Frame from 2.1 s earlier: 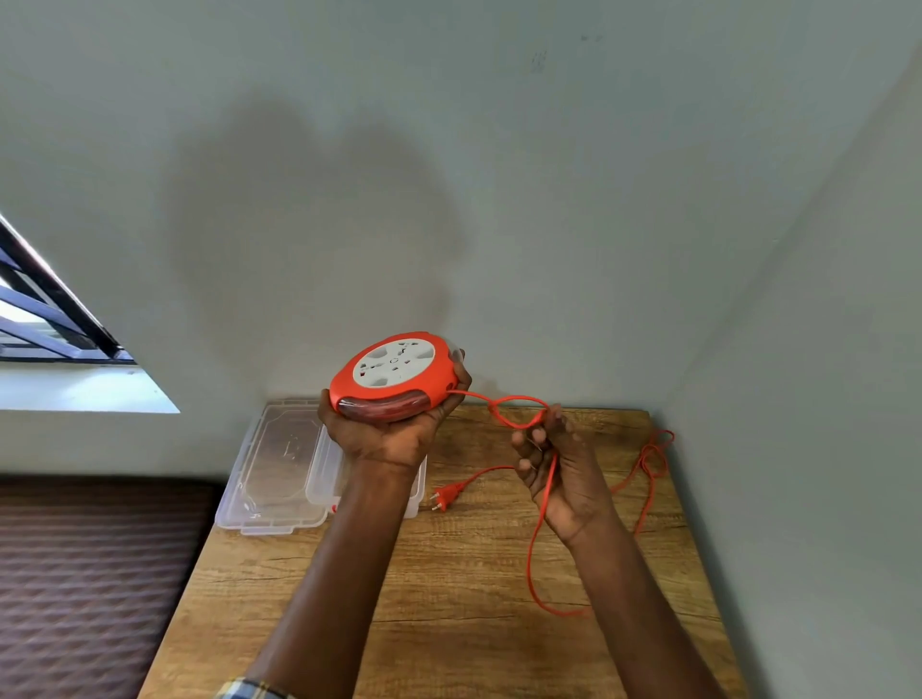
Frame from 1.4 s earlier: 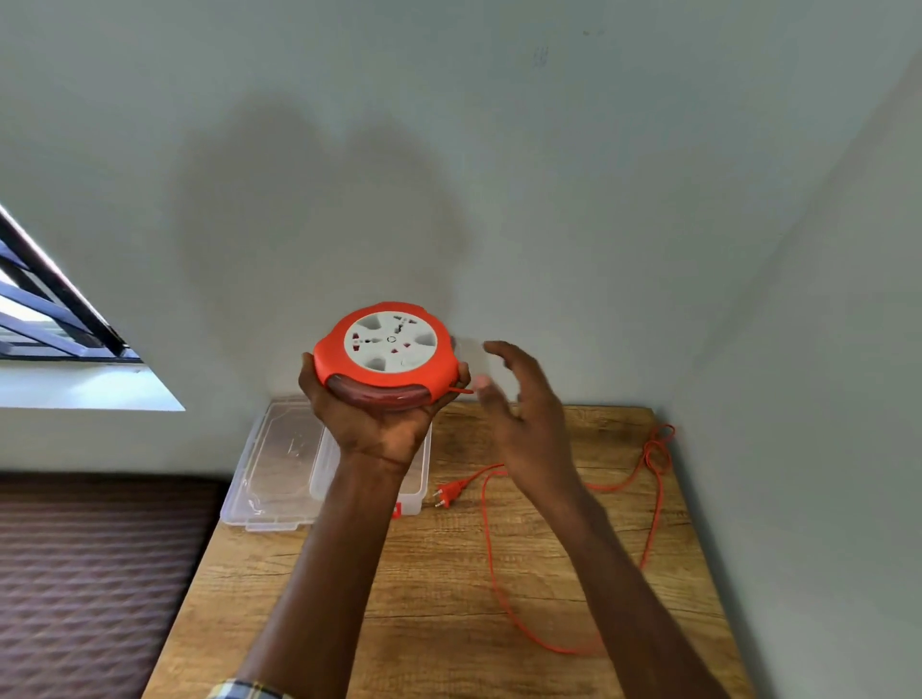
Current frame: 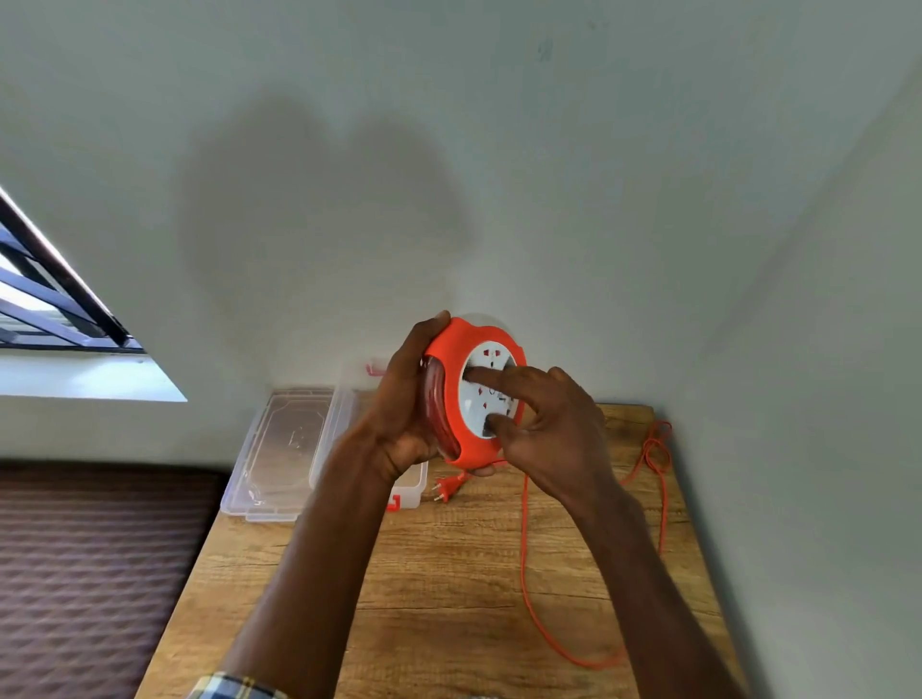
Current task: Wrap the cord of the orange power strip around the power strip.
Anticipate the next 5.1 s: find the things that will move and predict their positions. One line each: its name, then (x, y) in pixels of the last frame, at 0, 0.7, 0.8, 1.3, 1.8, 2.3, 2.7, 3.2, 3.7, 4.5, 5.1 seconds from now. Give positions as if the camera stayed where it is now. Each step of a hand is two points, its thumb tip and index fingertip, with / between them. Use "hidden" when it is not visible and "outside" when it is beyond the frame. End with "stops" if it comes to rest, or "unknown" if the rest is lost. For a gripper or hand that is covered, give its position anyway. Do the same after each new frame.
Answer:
orange round power strip with cord: (474, 392) (465, 390) (467, 393) (489, 386) (482, 388) (489, 377) (481, 388) (492, 375) (489, 372) (490, 381) (477, 386)
left hand: (444, 320)/(500, 351) (427, 321)/(488, 349) (428, 323)/(488, 352) (457, 323)/(512, 347) (446, 314)/(509, 346) (457, 311)/(509, 335) (443, 316)/(510, 344) (454, 309)/(512, 331) (447, 308)/(512, 328) (451, 309)/(512, 337) (435, 316)/(501, 342)
right hand: (486, 418)/(478, 357) (491, 415)/(471, 369) (490, 421)/(468, 369) (492, 360)/(515, 350) (495, 416)/(493, 352) (505, 351)/(524, 347) (493, 409)/(485, 353) (483, 378)/(516, 335) (504, 377)/(516, 335) (490, 364)/(519, 340) (502, 417)/(477, 366)

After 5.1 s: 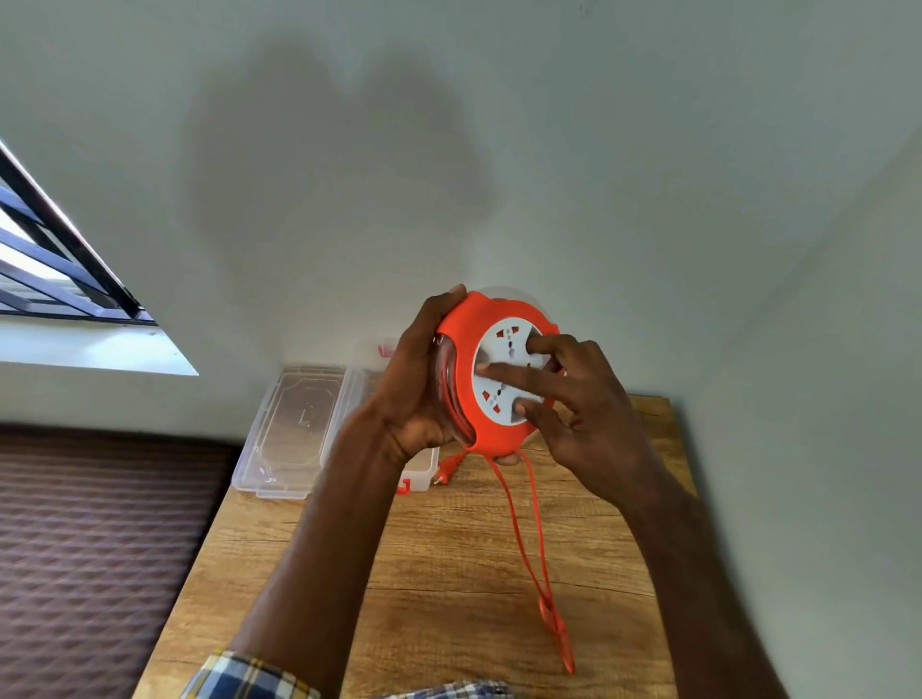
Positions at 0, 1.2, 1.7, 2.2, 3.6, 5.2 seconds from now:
orange round power strip with cord: (496, 373) (497, 370) (495, 370) (498, 374) (513, 375) (612, 375)
left hand: (455, 298)/(522, 328) (460, 297)/(523, 323) (456, 296)/(517, 323) (458, 302)/(518, 328) (474, 302)/(534, 333) (589, 301)/(630, 344)
right hand: (520, 405)/(497, 353) (514, 395)/(511, 341) (513, 394)/(509, 339) (513, 398)/(517, 337) (522, 388)/(522, 341) (633, 390)/(633, 340)

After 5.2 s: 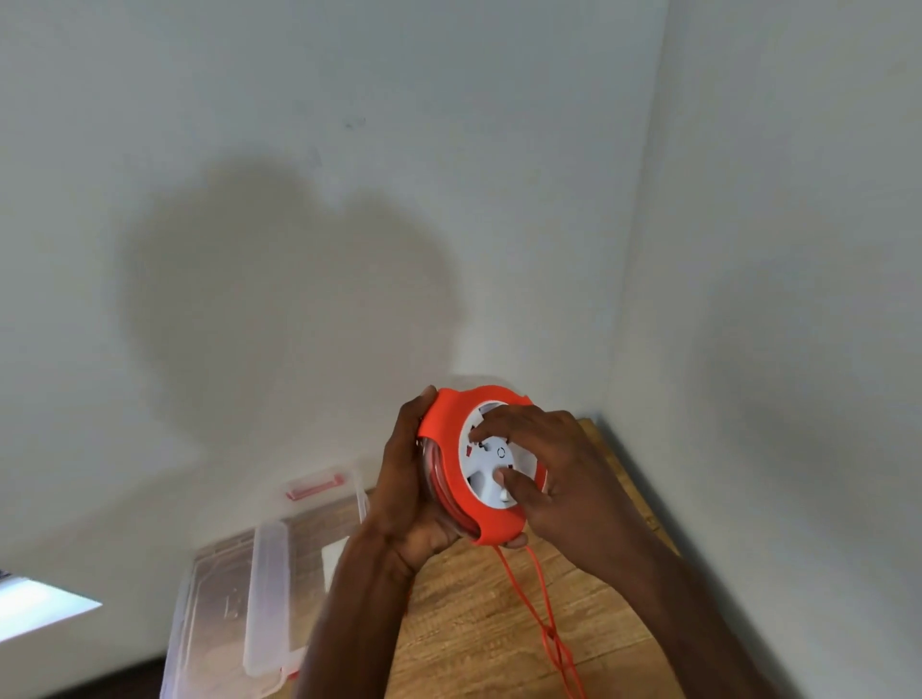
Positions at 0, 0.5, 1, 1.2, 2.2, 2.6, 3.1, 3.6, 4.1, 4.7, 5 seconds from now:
orange round power strip with cord: (483, 463) (478, 428) hidden hidden hidden hidden (409, 501) (403, 492) (409, 487) (330, 457) (289, 480)
left hand: (434, 397)/(496, 416) (439, 379)/(492, 386) unknown
right hand: (505, 472)/(482, 425) (499, 444)/(479, 405) unknown

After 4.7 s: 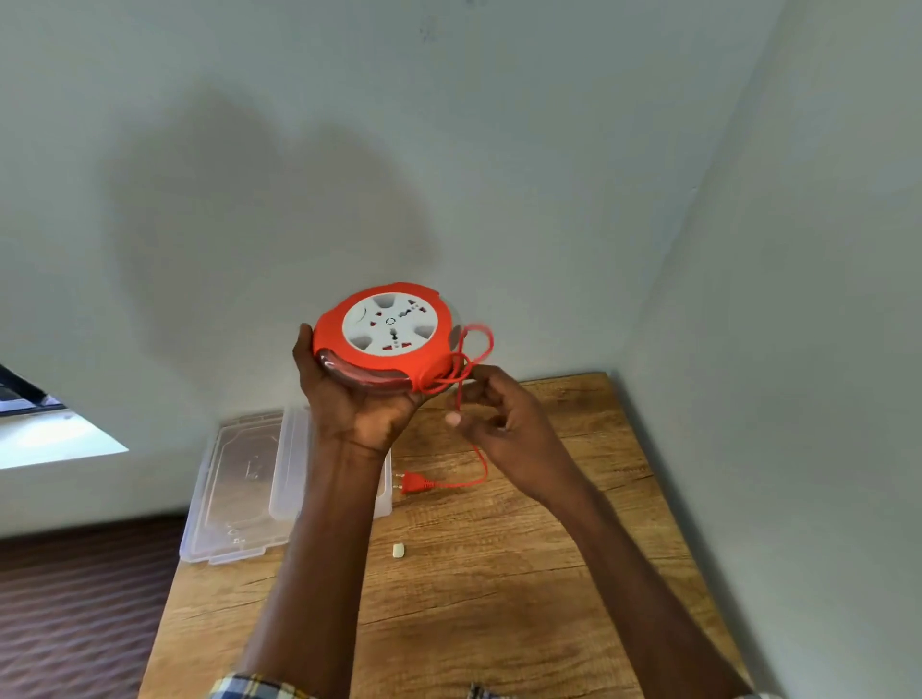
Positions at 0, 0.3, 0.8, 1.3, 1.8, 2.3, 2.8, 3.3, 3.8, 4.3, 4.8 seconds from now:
orange round power strip with cord: (385, 337) (347, 348) (367, 347) (390, 343) (404, 343) (365, 335) (423, 323) (441, 349) (442, 339) (450, 336) (463, 308)
left hand: (331, 320)/(407, 309) (295, 346)/(363, 314) (315, 346)/(382, 319) (339, 330)/(407, 310) (355, 328)/(422, 315) (313, 325)/(386, 300) (377, 295)/(424, 283) (394, 280)/(476, 298) (393, 273)/(458, 284) (403, 272)/(495, 294) (426, 222)/(507, 272)
right hand: (451, 415)/(450, 380) (500, 388)/(492, 391) (490, 407)/(482, 365) (485, 340)/(473, 359) (481, 381)/(489, 379) (555, 384)/(552, 369) (497, 343)/(487, 310) (480, 365)/(442, 331) (451, 367)/(454, 299) (455, 354)/(449, 301) (501, 342)/(461, 318)

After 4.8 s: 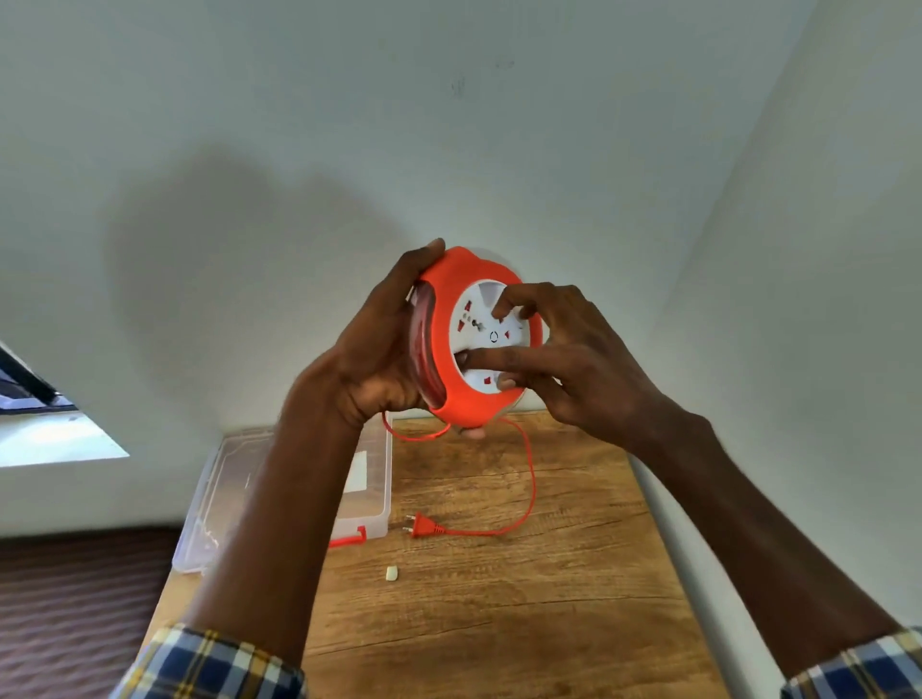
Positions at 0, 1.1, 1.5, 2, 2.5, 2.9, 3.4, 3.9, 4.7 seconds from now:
orange round power strip with cord: (474, 336) (473, 318) (477, 331) (491, 328) (475, 340) (483, 325) (476, 360) (478, 354) (462, 366)
left hand: (446, 256)/(517, 305) (426, 250)/(492, 264) (433, 254)/(501, 284) (444, 266)/(499, 280) (427, 269)/(495, 291) (434, 255)/(499, 271) (440, 275)/(508, 305) (451, 283)/(502, 309) (428, 292)/(485, 315)
right hand: (508, 369)/(472, 345) (480, 292)/(506, 272) (501, 361)/(475, 308) (485, 306)/(516, 290) (496, 375)/(478, 310) (481, 354)/(498, 280) (493, 387)/(473, 328) (498, 312)/(502, 335) (466, 390)/(479, 315)

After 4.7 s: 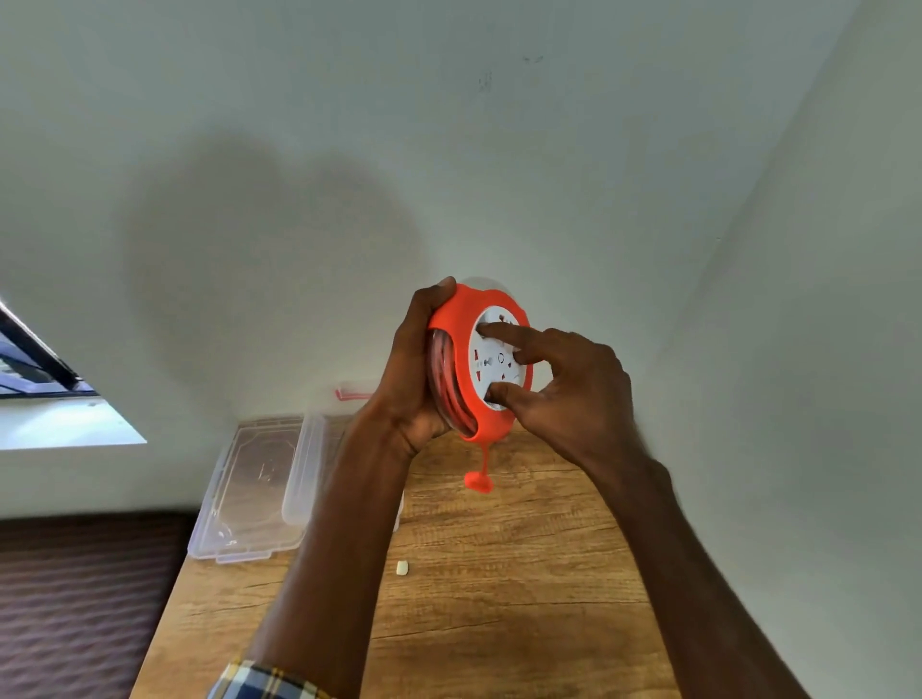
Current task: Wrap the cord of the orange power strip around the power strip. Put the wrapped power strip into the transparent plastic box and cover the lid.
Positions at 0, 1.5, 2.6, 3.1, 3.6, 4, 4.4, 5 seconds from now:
orange round power strip with cord: (480, 363) (360, 400) (378, 474) (353, 488) (381, 469) stops
transparent plastic lid: (255, 487) (255, 487) (255, 487) (255, 487) (258, 479) (224, 472) (301, 441) (343, 454)
left hand: (450, 287)/(506, 312) (279, 400)/(308, 372) (338, 472)/(311, 458) (238, 449)/(238, 460) (218, 518)/(201, 531) (183, 490)/(176, 490) (302, 483)/(292, 476) (323, 504)/(296, 510)
right hand: (486, 388)/(500, 312) (360, 410)/(373, 411) (343, 447)/(338, 421) (313, 434)/(296, 412) (227, 497)/(242, 470) (214, 430)/(223, 449) (335, 404)/(357, 384) (380, 418)/(406, 388)

